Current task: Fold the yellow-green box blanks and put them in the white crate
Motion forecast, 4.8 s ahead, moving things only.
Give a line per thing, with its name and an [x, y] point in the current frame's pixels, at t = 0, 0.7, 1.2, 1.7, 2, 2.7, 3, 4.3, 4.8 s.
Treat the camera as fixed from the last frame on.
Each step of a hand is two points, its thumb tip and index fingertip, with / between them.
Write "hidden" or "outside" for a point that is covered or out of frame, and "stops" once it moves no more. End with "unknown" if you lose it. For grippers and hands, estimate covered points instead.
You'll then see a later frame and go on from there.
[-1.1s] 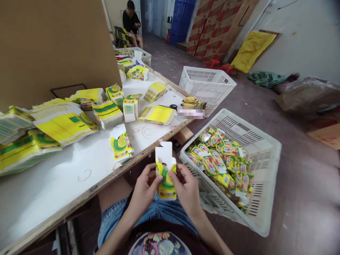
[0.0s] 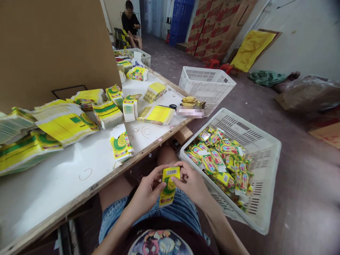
yellow-green box blank: [169, 186] [171, 187] [206, 179] [248, 170] stops
yellow-green box blank: [121, 144] [121, 144] [121, 142] [161, 155] [167, 163] [166, 175] [169, 172] [172, 183] [171, 182]
left hand: [168, 182]/[170, 167] [169, 181]/[168, 167] [122, 150]/[104, 143] unknown
right hand: [173, 178]/[173, 168] [175, 173]/[171, 166] [189, 170]/[189, 166] [164, 174]/[163, 156] [167, 175]/[170, 155] [172, 173]/[173, 165] [176, 171]/[177, 160] [176, 175]/[174, 164] [172, 176]/[172, 163]

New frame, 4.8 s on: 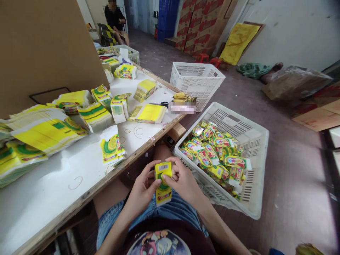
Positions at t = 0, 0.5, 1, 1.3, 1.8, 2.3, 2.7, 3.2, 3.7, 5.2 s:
yellow-green box blank: [112, 145] [112, 145] [111, 145] [103, 144] [167, 169] [161, 175] [167, 174] [173, 187] [169, 185] [235, 171]
yellow-green box blank: hidden hidden hidden hidden [113, 147] [113, 147] [113, 147] [113, 147] [113, 147] [104, 146]
left hand: [163, 178]/[161, 163] [165, 179]/[162, 163] [114, 151]/[93, 145] [102, 154]/[97, 151] [160, 183]/[162, 179] [159, 175]/[163, 172] [163, 178]/[155, 159] [170, 190]/[162, 164] [167, 182]/[166, 168] [107, 157]/[102, 154]
right hand: [165, 175]/[165, 163] [169, 172]/[165, 163] [185, 172]/[184, 166] [169, 170]/[165, 167] [162, 172]/[163, 160] [167, 172]/[167, 172] [172, 172]/[172, 160] [178, 170]/[175, 165] [171, 179]/[169, 168] [181, 162]/[179, 160]

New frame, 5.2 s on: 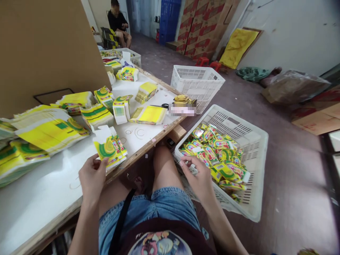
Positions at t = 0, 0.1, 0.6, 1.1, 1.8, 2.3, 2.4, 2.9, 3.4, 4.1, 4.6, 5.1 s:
yellow-green box blank: [107, 145] [117, 147] [163, 173] [157, 173] [161, 180] [164, 184] [164, 187] [162, 186] [162, 184] hidden hidden hidden
yellow-green box blank: hidden hidden [113, 147] [113, 147] [113, 147] [113, 147] [113, 147] [113, 147] [113, 147] [111, 147] [112, 147] [153, 161]
left hand: [109, 156]/[104, 154] [119, 159]/[117, 156] [162, 185]/[168, 179] [159, 175]/[160, 173] [159, 181]/[157, 164] [163, 184]/[155, 163] [163, 185]/[158, 165] [161, 181]/[161, 167] [162, 179]/[160, 166] [124, 156]/[110, 148] [114, 158]/[102, 153] [148, 176]/[150, 173]
right hand: [182, 162]/[180, 161] [176, 165]/[174, 159] [160, 174]/[163, 165] [165, 172]/[166, 163] [169, 171]/[165, 168] [170, 169]/[169, 157] [171, 169]/[167, 165] [166, 177]/[164, 166] [165, 178]/[165, 167] [196, 159]/[200, 154] [178, 162]/[177, 159] [157, 174]/[156, 157]

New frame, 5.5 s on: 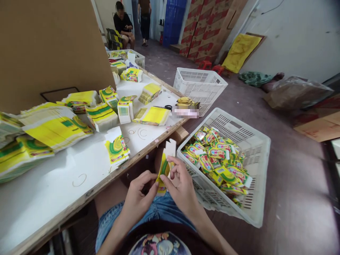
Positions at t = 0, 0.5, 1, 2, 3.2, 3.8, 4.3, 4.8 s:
yellow-green box blank: [166, 167] [163, 179] [164, 173] [170, 193] [181, 174] hidden hidden hidden
yellow-green box blank: [116, 147] [116, 147] [116, 147] [116, 147] [116, 147] [120, 147] [167, 168] [158, 176]
left hand: [160, 181]/[164, 181] [164, 182]/[170, 174] [162, 175]/[154, 164] [169, 189]/[165, 169] [156, 172]/[153, 159] [123, 162]/[122, 158] [161, 184]/[171, 177] [158, 174]/[163, 173]
right hand: [165, 174]/[169, 158] [168, 175]/[171, 167] [170, 172]/[171, 167] [177, 173]/[171, 166] [189, 168]/[189, 162] [178, 166]/[175, 158] [165, 174]/[168, 165] [167, 172]/[167, 172]

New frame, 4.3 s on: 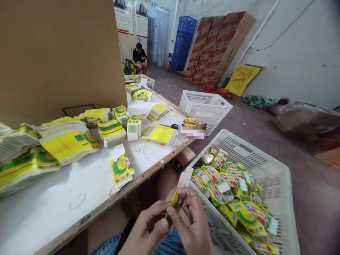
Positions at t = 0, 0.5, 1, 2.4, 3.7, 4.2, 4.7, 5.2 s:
yellow-green box blank: [176, 199] [166, 208] [172, 216] [174, 224] hidden hidden hidden hidden
yellow-green box blank: [121, 166] [121, 166] [121, 166] [121, 166] [123, 163] [168, 187] [171, 203] [177, 206]
left hand: [169, 219]/[179, 210] [165, 204]/[170, 203] [171, 214]/[168, 188] [174, 220]/[176, 196] [119, 169]/[111, 169] [159, 203]/[157, 199] [167, 204]/[170, 197] [172, 207]/[166, 185]
right hand: [173, 206]/[176, 194] [174, 202]/[175, 202] [181, 204]/[175, 196] [178, 215]/[173, 198] [183, 198]/[179, 196] [164, 204]/[161, 187] [174, 202]/[176, 191] [183, 205]/[181, 190]

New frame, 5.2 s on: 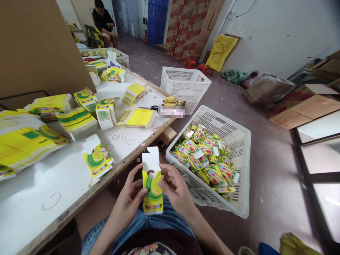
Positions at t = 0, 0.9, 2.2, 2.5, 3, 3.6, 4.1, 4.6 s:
yellow-green box blank: [152, 183] [157, 194] [163, 183] [180, 182] [210, 180] stops
yellow-green box blank: [97, 157] [97, 157] [97, 157] [94, 156] [145, 167] [147, 187] [151, 179] [154, 196]
left hand: [149, 185]/[145, 167] [155, 189]/[156, 173] [146, 182]/[147, 173] [100, 163]/[77, 159] [140, 186]/[142, 188] [147, 194]/[158, 187] [147, 185]/[143, 173] [153, 198]/[148, 174]
right hand: [159, 181]/[158, 168] [163, 184]/[159, 173] [174, 176]/[172, 179] [189, 164]/[190, 162] [146, 183]/[145, 166] [150, 184]/[149, 183] [156, 179]/[157, 169] [161, 177]/[158, 177]

